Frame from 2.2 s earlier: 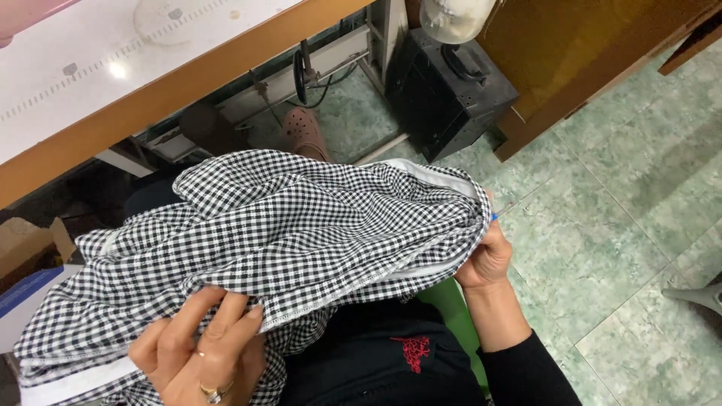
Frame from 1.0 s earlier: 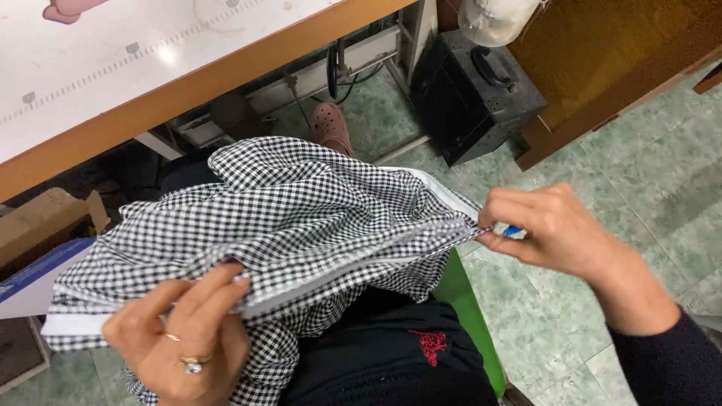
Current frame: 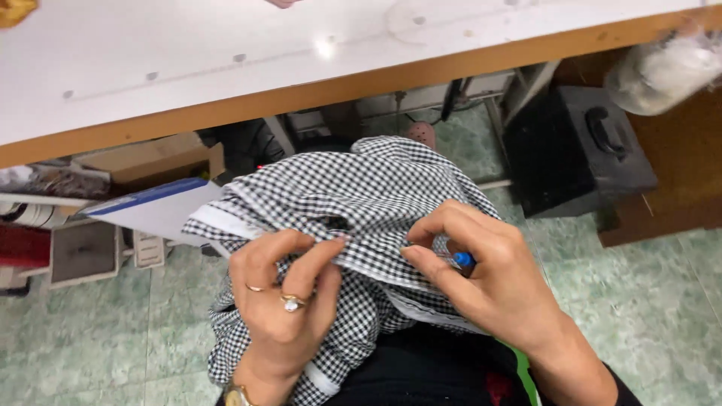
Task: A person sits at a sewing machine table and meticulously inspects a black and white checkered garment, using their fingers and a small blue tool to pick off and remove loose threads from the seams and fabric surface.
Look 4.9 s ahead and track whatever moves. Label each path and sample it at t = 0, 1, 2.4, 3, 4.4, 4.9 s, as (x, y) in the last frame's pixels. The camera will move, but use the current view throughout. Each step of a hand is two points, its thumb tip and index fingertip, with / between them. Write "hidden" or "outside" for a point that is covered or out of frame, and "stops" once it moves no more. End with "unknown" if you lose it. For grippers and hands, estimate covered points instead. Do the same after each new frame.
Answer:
black and white checkered garment: (355, 226) (312, 211) (319, 204) (318, 205) (321, 213) (327, 210)
small blue seam ripper: (463, 259) (430, 224) (448, 275) (442, 272) (413, 224) (444, 214)
left hand: (324, 250)/(332, 237) (324, 244)/(325, 220) (364, 246)/(357, 249) (364, 243)/(366, 250) (364, 241)/(372, 255) (368, 241)/(378, 251)
right hand: (409, 249)/(416, 253) (381, 215)/(383, 218) (413, 269)/(415, 255) (409, 262)/(406, 241) (389, 236)/(398, 241) (408, 221)/(412, 227)

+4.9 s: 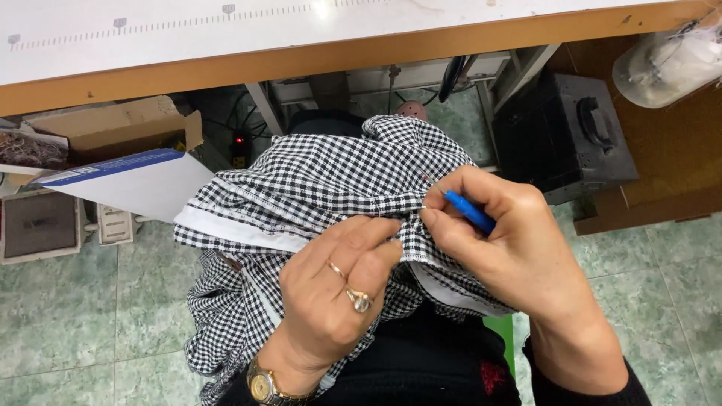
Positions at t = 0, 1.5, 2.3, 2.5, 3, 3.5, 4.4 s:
small blue seam ripper: (466, 210) (482, 272) (484, 274) (481, 274) (476, 260) (473, 229) (460, 220)
left hand: (388, 240)/(396, 250) (397, 236)/(406, 239) (397, 247)/(408, 243) (395, 246)/(410, 248) (389, 253)/(401, 249) (401, 248)/(403, 251) (406, 247)/(412, 252)
right hand: (425, 215)/(429, 222) (442, 251)/(441, 241) (440, 251)/(420, 217) (434, 250)/(417, 218) (426, 230)/(412, 225) (425, 223)/(434, 228) (423, 211)/(427, 218)

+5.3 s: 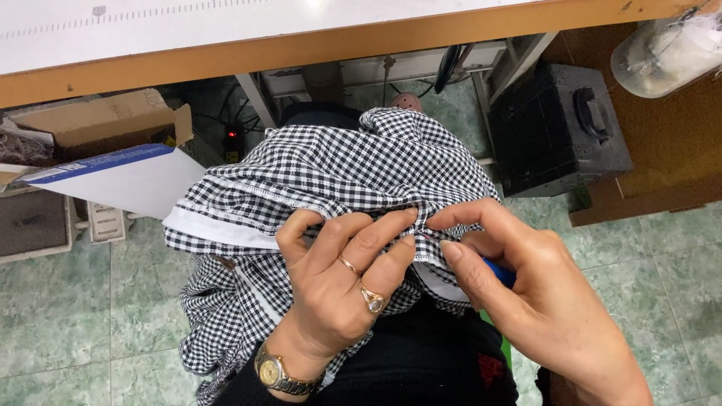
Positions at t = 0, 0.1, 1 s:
small blue seam ripper: (494, 270) (493, 270) (460, 235)
right hand: (446, 249)/(430, 231) (447, 250)/(430, 232) (410, 214)/(420, 230)

